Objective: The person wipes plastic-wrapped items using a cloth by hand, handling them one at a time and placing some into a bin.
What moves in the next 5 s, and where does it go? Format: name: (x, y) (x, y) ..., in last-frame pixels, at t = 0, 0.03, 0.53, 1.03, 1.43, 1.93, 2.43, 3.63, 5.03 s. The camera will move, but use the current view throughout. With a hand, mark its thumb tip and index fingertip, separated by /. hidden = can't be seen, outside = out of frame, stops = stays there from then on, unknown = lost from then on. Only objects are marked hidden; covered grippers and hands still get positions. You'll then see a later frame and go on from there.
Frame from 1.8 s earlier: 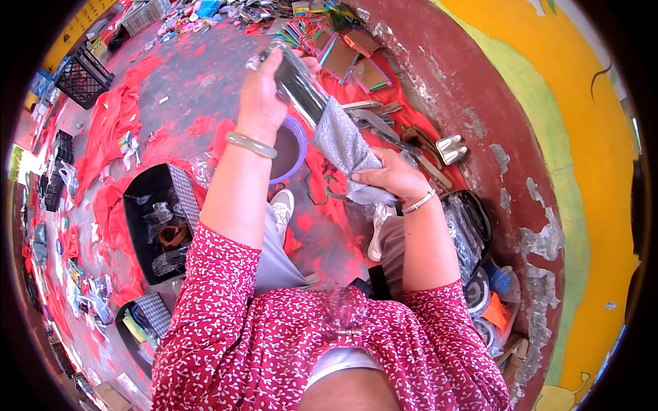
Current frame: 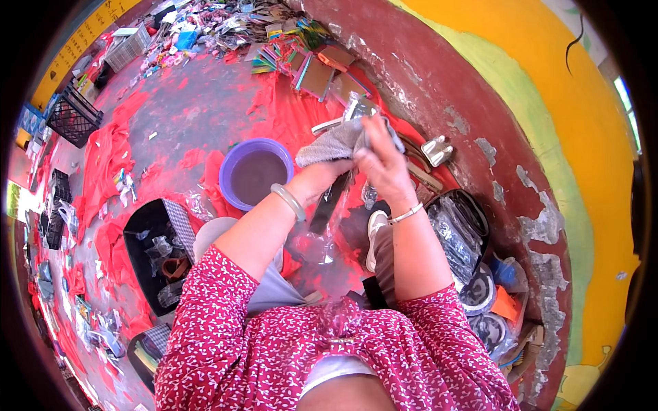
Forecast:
gray cloth: (337, 143) (343, 138) (343, 140) (375, 158) (359, 153) (329, 164) (367, 153) (389, 144) (421, 129)
long black item in clear plastic wrap: (338, 175) (339, 172) (351, 137) (330, 176) (344, 229) (342, 165) (346, 181) (366, 188) (333, 160)
left hand: (353, 166)/(357, 157) (352, 166)/(357, 159) (351, 140)/(362, 135) (358, 169)/(362, 144) (375, 200)/(376, 202) (357, 166)/(362, 153) (363, 151)/(375, 136) (369, 192)/(366, 195) (341, 150)/(344, 144)
right hand: (358, 154)/(367, 121) (367, 147)/(377, 118) (378, 139)/(380, 126) (403, 135)/(401, 139) (366, 161)/(367, 156) (373, 151)/(372, 140) (409, 133)/(412, 129) (406, 134)/(406, 128) (455, 132)/(434, 119)

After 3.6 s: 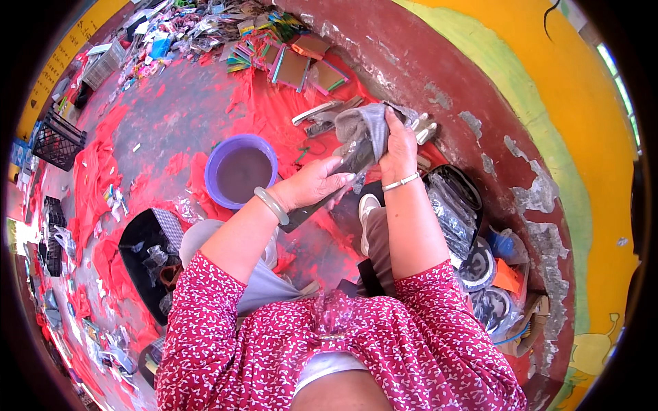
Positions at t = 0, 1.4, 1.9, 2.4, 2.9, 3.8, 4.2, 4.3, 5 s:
gray cloth: (366, 124) (397, 106) (343, 116) (321, 111) (325, 129) (307, 125) (308, 148) (313, 143) (285, 156)
long black item in clear plastic wrap: (347, 172) (311, 147) (323, 160) (306, 154) (306, 158) (299, 144) (306, 163) (313, 165) (276, 142)
left hand: (350, 175)/(347, 179) (315, 135)/(319, 129) (337, 154)/(339, 129) (318, 143)/(322, 123) (292, 115)/(303, 117) (295, 120)/(305, 111) (293, 117)/(301, 110) (295, 119)/(304, 113) (224, 99)/(232, 93)
right hand: (383, 112)/(382, 106) (433, 105)/(410, 95) (348, 119)/(341, 109) (321, 129)/(317, 117) (313, 141)/(311, 132) (312, 135)/(320, 118) (306, 148)/(300, 141) (309, 146)/(303, 139) (300, 167)/(298, 157)

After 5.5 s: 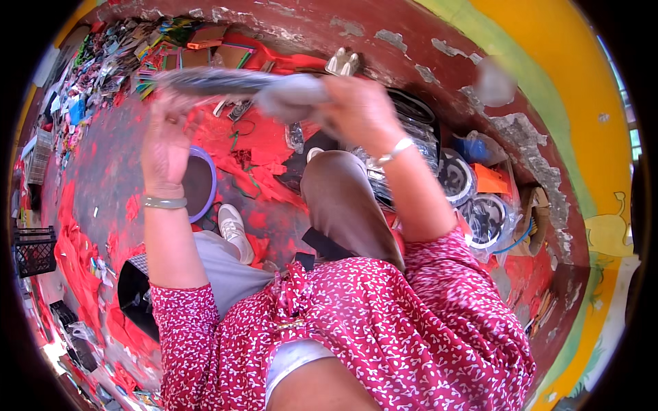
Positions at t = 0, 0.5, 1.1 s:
gray cloth: (293, 98) (422, 142) (457, 153)
long black item in clear plastic wrap: (252, 85) (399, 142) (395, 139)
left hand: (154, 108)/(173, 90) (206, 113)/(221, 112) (211, 113)/(225, 113)
right hand: (329, 106)/(332, 96) (439, 149)/(439, 139) (463, 143)/(458, 138)

